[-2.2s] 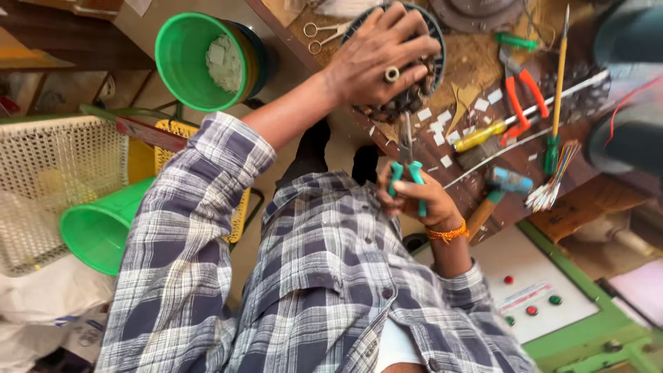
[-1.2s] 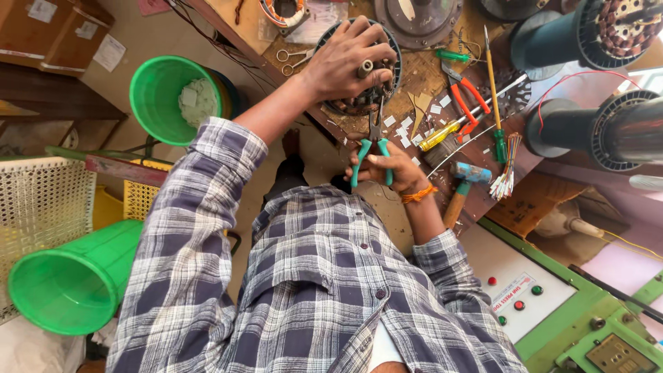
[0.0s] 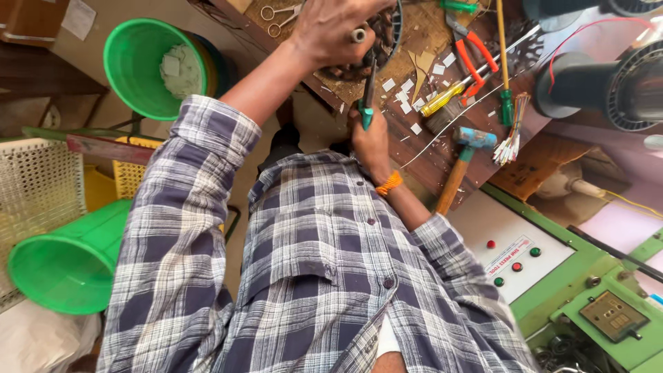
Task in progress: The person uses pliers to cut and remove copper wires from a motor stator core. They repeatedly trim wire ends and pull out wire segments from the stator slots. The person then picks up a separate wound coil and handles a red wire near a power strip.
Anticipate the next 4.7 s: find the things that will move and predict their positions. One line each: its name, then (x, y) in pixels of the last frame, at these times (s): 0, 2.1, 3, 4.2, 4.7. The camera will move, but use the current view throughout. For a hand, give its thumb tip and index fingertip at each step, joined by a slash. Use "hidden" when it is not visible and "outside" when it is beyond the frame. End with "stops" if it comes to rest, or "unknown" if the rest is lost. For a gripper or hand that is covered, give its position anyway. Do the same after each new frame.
teal-handled long-nose pliers: (367, 104) (386, 135) (377, 117) (365, 119) (383, 103)
left hand: (364, 27)/(388, 1) (363, 34)/(380, 10) (362, 38)/(378, 16) (361, 42)/(381, 3) (368, 26)/outside
right hand: (353, 112)/(353, 113) (375, 135)/(368, 132) (383, 115)/(360, 107) (350, 136)/(357, 141) (383, 121)/(366, 106)

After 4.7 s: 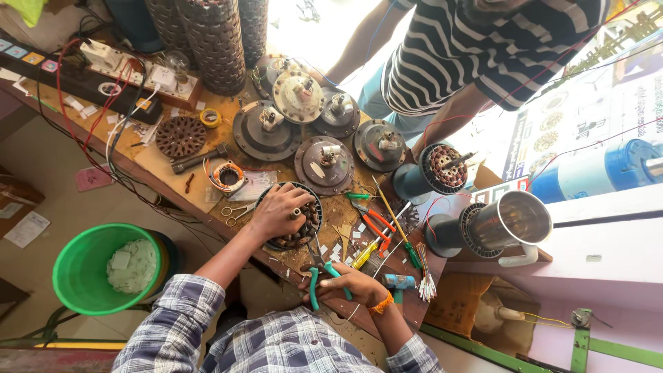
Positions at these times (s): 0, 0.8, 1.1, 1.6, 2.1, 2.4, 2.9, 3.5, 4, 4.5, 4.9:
teal-handled long-nose pliers: (320, 268) (322, 278) (321, 278) (319, 283) (325, 281) (331, 275) (316, 281) (313, 282) (308, 281) (317, 277) (312, 281)
copper-wound stator with shaft: (291, 221) (292, 224) (293, 232) (292, 235) (295, 234) (297, 231) (292, 232) (288, 231) stops
right hand: (322, 283)/(308, 273) (324, 298)/(320, 298) (321, 296)/(303, 287) (315, 298)/(320, 304) (315, 293)/(320, 296) (327, 296)/(321, 279) (318, 297)/(303, 286) (304, 298)/(305, 302) (304, 293)/(305, 283) (317, 288)/(304, 282) (304, 303)/(303, 293)

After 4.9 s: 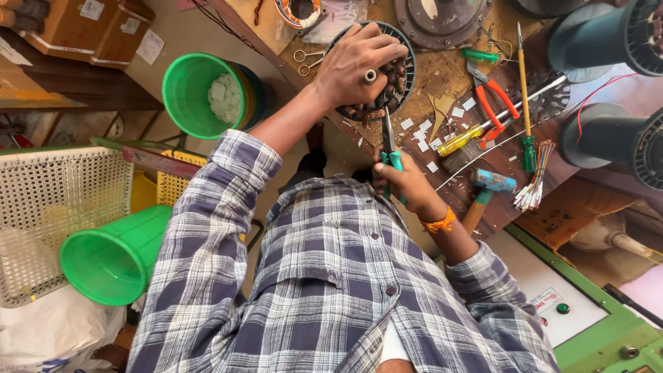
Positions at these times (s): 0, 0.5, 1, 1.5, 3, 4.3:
teal-handled long-nose pliers: (390, 148) (401, 142) (397, 150) (380, 166) (413, 143) (421, 155)
copper-wound stator with shaft: (369, 83) (380, 80) (380, 81) (378, 81) (385, 81) (387, 79)
left hand: (379, 76)/(401, 52) (391, 73)/(409, 52) (390, 72)/(408, 54) (388, 75)/(407, 53) (401, 71)/(413, 52) (402, 75)/(416, 50)
right hand: (376, 169)/(376, 159) (393, 153)/(395, 134) (395, 161)/(378, 136) (381, 180)/(375, 156) (417, 155)/(420, 128) (412, 160)/(418, 134)

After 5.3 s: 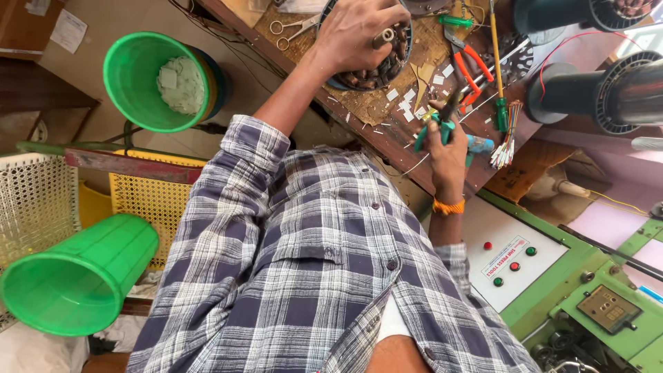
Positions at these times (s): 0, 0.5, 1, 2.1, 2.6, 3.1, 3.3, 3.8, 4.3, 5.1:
teal-handled long-nose pliers: (443, 119) (462, 134) (433, 110) (410, 116) (430, 127) (400, 121) (421, 125) (400, 112) (391, 105) (402, 111)
copper-wound stator with shaft: (371, 52) (365, 39) (360, 49) hidden hidden hidden (370, 58) (363, 55) (371, 62) (375, 47)
left hand: (388, 41)/(400, 19) (367, 16)/(390, 2) (366, 29)/(386, 26) unknown
right hand: (429, 124)/(433, 107) (474, 141)/(491, 119) (441, 114)/(450, 79) (424, 131)/(432, 103) (433, 129)/(430, 105) (413, 140)/(414, 122) (430, 131)/(432, 118) (404, 117)/(407, 99) (397, 118)/(403, 101) (395, 126)/(400, 112)

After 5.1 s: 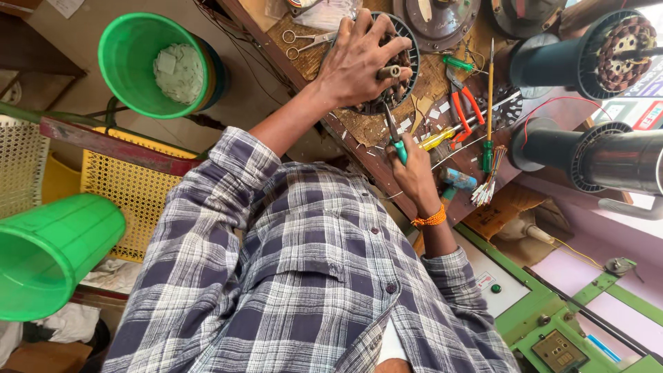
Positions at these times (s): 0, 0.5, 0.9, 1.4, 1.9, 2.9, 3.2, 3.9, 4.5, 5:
teal-handled long-nose pliers: (396, 139) (389, 146) (393, 146) (393, 144) (384, 146) (389, 143) (388, 143) (377, 146) (371, 139) (378, 147)
copper-wound stator with shaft: (380, 76) (381, 78) (381, 76) (378, 75) (369, 83) (373, 82) (371, 78) (370, 75) (369, 75) (367, 80)
left hand: (408, 74)/(406, 42) (411, 76)/(406, 42) (392, 103)/(396, 44) (372, 118)/(386, 43) (352, 125)/(396, 57) (354, 122)/(398, 47) (349, 126)/(395, 49) (394, 86)/(397, 63) (393, 89)/(396, 66) (382, 112)/(414, 46)
right hand: (387, 152)/(394, 140) (390, 163)/(371, 165) (382, 163)/(374, 155) (385, 162)/(373, 146) (381, 167)/(369, 158) (387, 162)/(371, 156) (381, 159)/(367, 154) (379, 168)/(355, 146) (377, 154)/(346, 136) (391, 142)/(366, 163)

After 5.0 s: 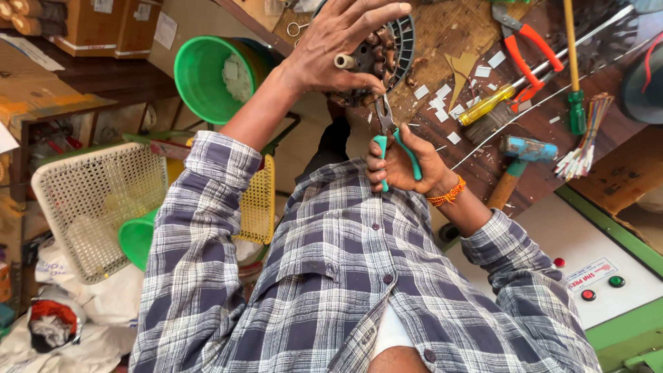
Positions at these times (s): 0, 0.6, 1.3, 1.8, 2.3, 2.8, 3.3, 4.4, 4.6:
teal-handled long-nose pliers: (388, 133) (380, 131) (402, 121) (387, 130) (388, 119) (396, 120) (386, 125) (439, 88) (435, 86)
copper-wound stator with shaft: (354, 65) (357, 69) (358, 65) (359, 67) (362, 67) (362, 58) (362, 54) stops
left hand: (383, 95)/(401, 9) (378, 54)/(399, 20) (392, 59)/(396, 4) (378, 48)/(392, 8) (363, 45)/(385, 12) (375, 46)/(388, 26) (370, 42)/(387, 15) (377, 35)/(380, 24) (380, 34)/(383, 20)
right hand: (404, 125)/(377, 153) (369, 139)/(372, 138) (403, 145)/(385, 131) (389, 144)/(361, 127) (373, 128)/(376, 118) (392, 145)/(380, 117) (384, 140)/(372, 123) (426, 100)/(440, 100) (421, 88)/(433, 80)

